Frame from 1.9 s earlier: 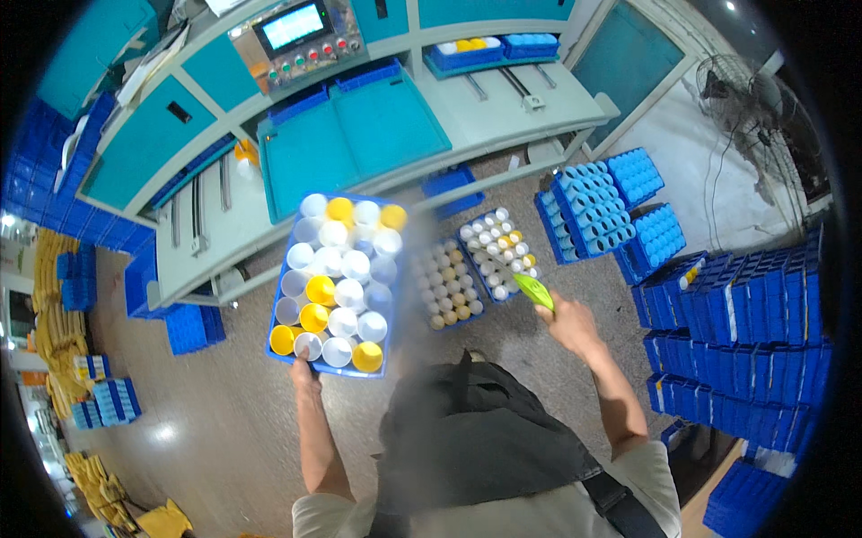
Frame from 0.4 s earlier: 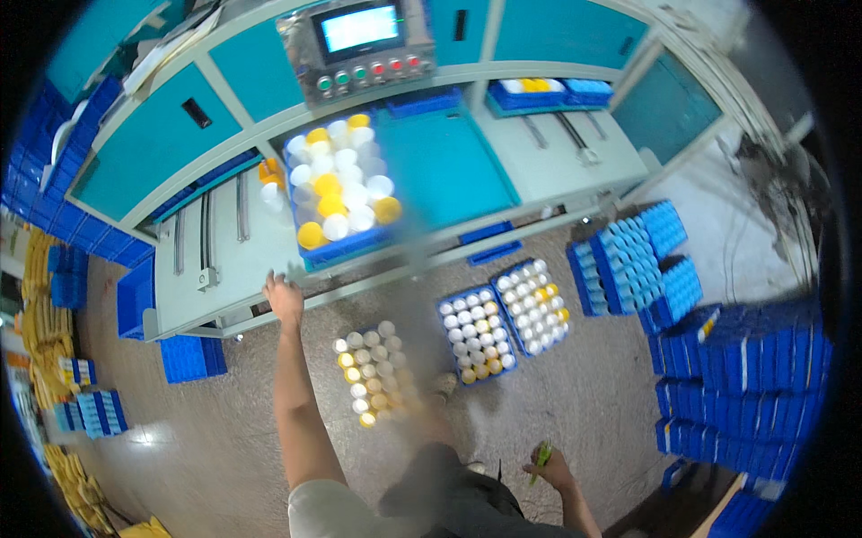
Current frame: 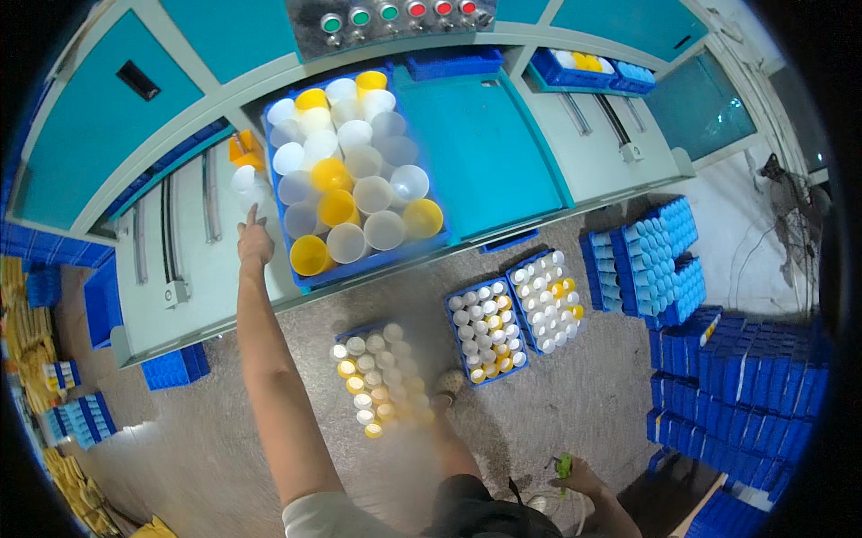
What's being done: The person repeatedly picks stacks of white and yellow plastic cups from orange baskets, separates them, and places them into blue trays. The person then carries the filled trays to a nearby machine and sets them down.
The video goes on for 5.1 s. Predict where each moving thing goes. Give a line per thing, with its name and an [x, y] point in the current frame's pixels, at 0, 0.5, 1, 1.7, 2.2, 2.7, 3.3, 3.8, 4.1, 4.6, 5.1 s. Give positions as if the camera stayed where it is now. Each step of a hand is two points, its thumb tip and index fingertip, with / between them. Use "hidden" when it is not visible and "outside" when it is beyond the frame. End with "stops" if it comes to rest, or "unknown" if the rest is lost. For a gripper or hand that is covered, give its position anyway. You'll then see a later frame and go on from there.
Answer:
green air blow gun: [563, 468] [545, 445] [535, 465] outside outside stops
translucent plastic cup: [250, 195] [251, 389] [490, 413] outside outside outside outside outside stops
left hand: [258, 237]/[262, 219] [273, 403]/[259, 398] [471, 391]/[461, 378] outside outside outside outside outside outside outside outside
right hand: [548, 484]/[559, 472] [543, 470]/[553, 461] [554, 508]/[562, 506] outside outside outside outside outside outside outside outside

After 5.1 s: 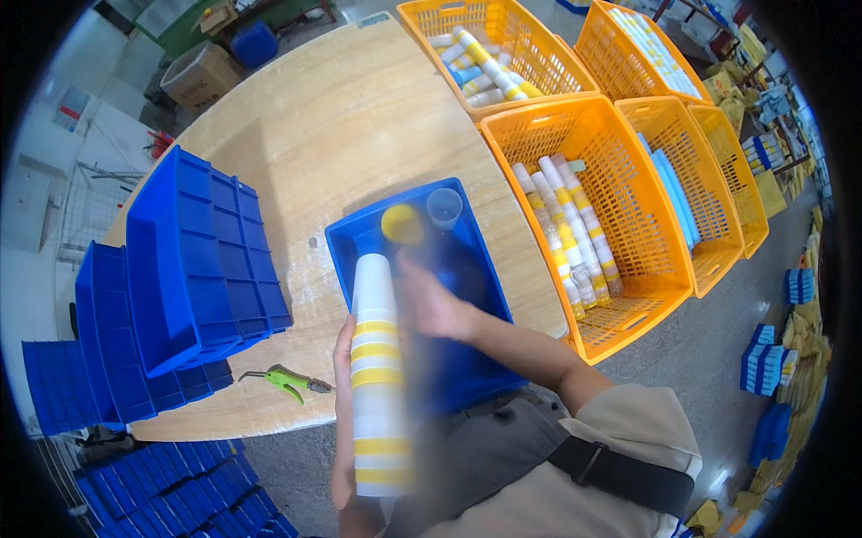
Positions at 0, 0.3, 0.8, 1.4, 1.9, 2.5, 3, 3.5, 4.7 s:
stack of yellow and white cups: [379, 377] [374, 384] [391, 387] [394, 383] [381, 388] [411, 373] [400, 404] [396, 384] [409, 405]
white plastic cup: hidden [382, 254] [379, 230] stops
yellow plastic cup: hidden hidden [392, 307] [460, 241] stops
left hand: [348, 316]/[393, 316] [346, 325]/[385, 328] [372, 341]/[404, 341] [375, 343]/[408, 345] [364, 363]/[394, 365] [397, 366]/[423, 370] [385, 393]/[404, 391] [363, 371]/[404, 373] [384, 428]/[380, 417]
right hand: [380, 265]/[368, 279] [386, 255]/[364, 281] [391, 282]/[378, 302] [417, 280]/[392, 298] [379, 305]/[368, 328] [472, 289]/[447, 296] [400, 275]/[400, 268] [418, 304]/[398, 313] [459, 309]/[435, 316]

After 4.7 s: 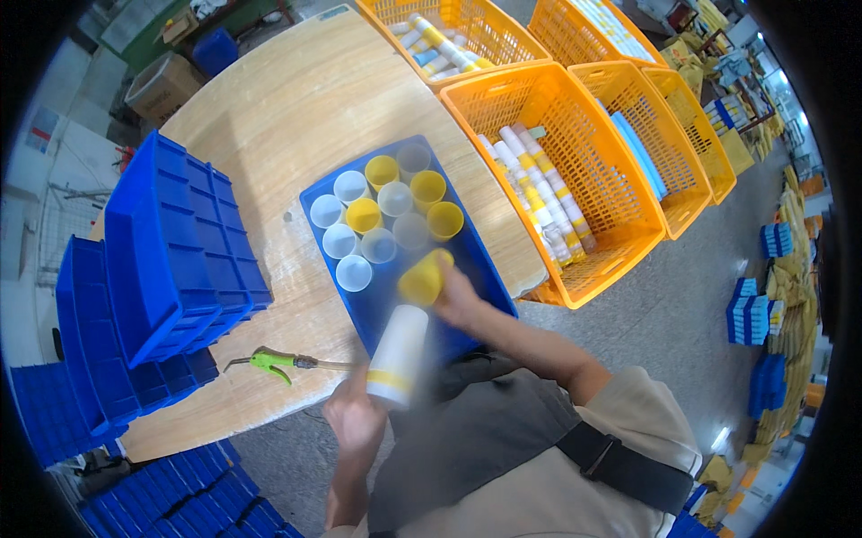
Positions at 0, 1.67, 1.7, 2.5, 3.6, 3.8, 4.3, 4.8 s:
stack of white and yellow cups: hidden hidden hidden [512, 206] [538, 276] [547, 259] [322, 417] [413, 470]
left hand: [376, 382]/[371, 370] [358, 305]/[340, 306] [361, 306]/[342, 304] [486, 369]/[465, 355] [492, 370]/[486, 353] [459, 354]/[449, 336] [262, 282]/[302, 272] [404, 408]/[443, 395]
right hand: [437, 255]/[414, 266] [483, 263]/[463, 269] [507, 245]/[489, 248] [533, 279]/[542, 270] [559, 375]/[565, 353] [568, 372]/[579, 346] [536, 523]/[492, 506] [406, 350]/[394, 355]

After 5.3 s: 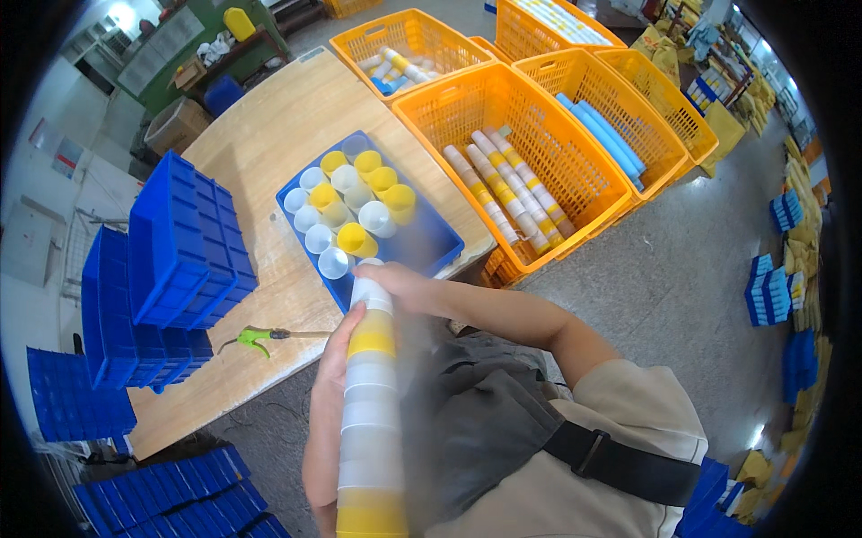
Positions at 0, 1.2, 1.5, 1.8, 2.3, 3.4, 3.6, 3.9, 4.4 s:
stack of white and yellow cups: [370, 410] [365, 416] [327, 423] [372, 422] [355, 414] [355, 459] [341, 469] [312, 483] [413, 232]
left hand: [350, 299]/[385, 307] [321, 343]/[364, 331] [285, 359]/[326, 339] [336, 340]/[370, 330] [336, 332]/[381, 335] [343, 403]/[343, 371] [316, 411]/[329, 374] [247, 394]/[266, 379] [397, 313]/[400, 317]
right hand: [354, 266]/[355, 279] [349, 273]/[340, 293] [352, 263]/[346, 288] [385, 327]/[361, 306] [419, 297]/[397, 258] [368, 366]/[337, 355] [352, 321]/[333, 287] [359, 320]/[345, 277] [457, 270]/[447, 233]

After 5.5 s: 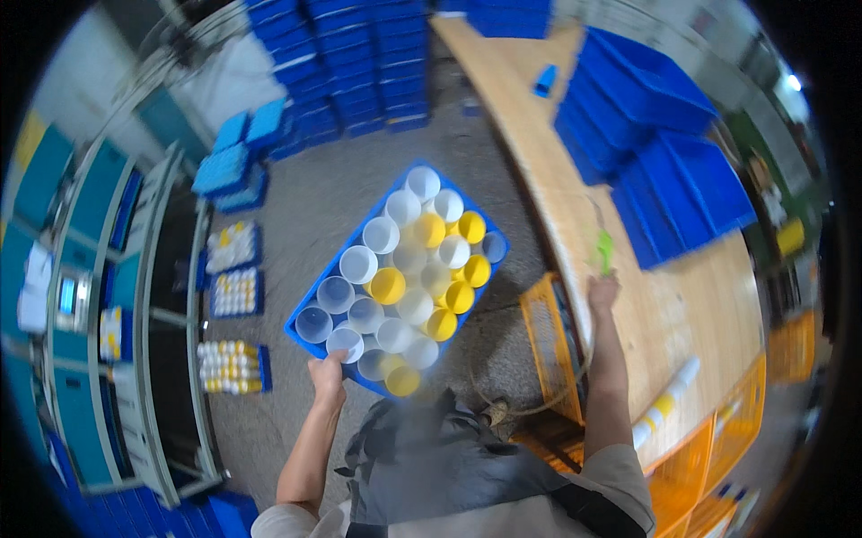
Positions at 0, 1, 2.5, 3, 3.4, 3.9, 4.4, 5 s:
green air blow gun: [605, 252] [256, 190] [240, 126] [221, 135] [233, 144] [260, 138] [288, 126] [265, 136]
shallow blue plastic tray: [399, 282] [291, 260] [269, 224] [271, 224] [273, 229] [273, 227] [263, 229] [257, 230]
left hand: [343, 355]/[345, 352] [273, 301]/[258, 317] [248, 260]/[244, 270] [246, 253]/[238, 265] [246, 256]/[247, 265] [246, 264]/[246, 272] [239, 274]/[241, 275] [236, 273]/[239, 276]
right hand: [594, 280]/[612, 273] [320, 231]/[330, 228] [281, 155]/[291, 158] [267, 172]/[273, 170] [285, 185]/[296, 183] [307, 166]/[316, 165] [323, 144]/[333, 144] [310, 158]/[321, 163]

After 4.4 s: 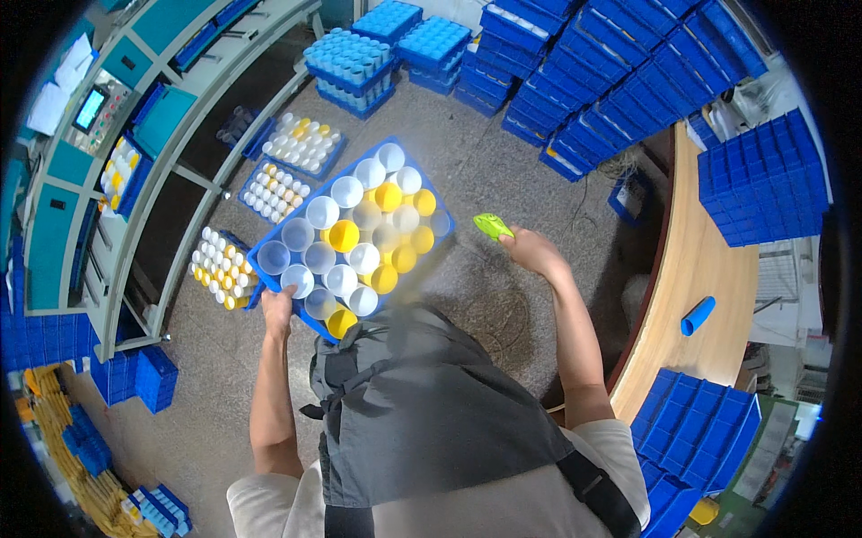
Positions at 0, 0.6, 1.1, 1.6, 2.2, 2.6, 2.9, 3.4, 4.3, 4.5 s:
green air blow gun: [493, 227] [459, 251] [427, 283] [410, 288] [380, 222] [329, 98] [308, 79] [299, 79] [282, 134] [277, 146]
shallow blue plastic tray: [352, 239] [343, 234] [340, 243] [336, 242] [311, 225] [264, 185] [232, 171] [175, 130] [155, 112] [155, 112]
left hand: [293, 285]/[294, 283] [289, 280]/[291, 285] [293, 272]/[293, 279] [294, 271]/[295, 279] [271, 265]/[271, 273] [223, 237]/[224, 235] [201, 222]/[203, 222] [169, 142]/[180, 149] [118, 128]/[102, 131] [115, 137]/[102, 134]
right hand: [500, 236]/[507, 233] [475, 261]/[479, 265] [442, 294]/[452, 292] [428, 298]/[435, 295] [399, 229]/[409, 223] [334, 106]/[351, 104] [309, 83]/[325, 82] [298, 77]/[312, 82] [273, 142]/[284, 148] [265, 158]/[278, 161]

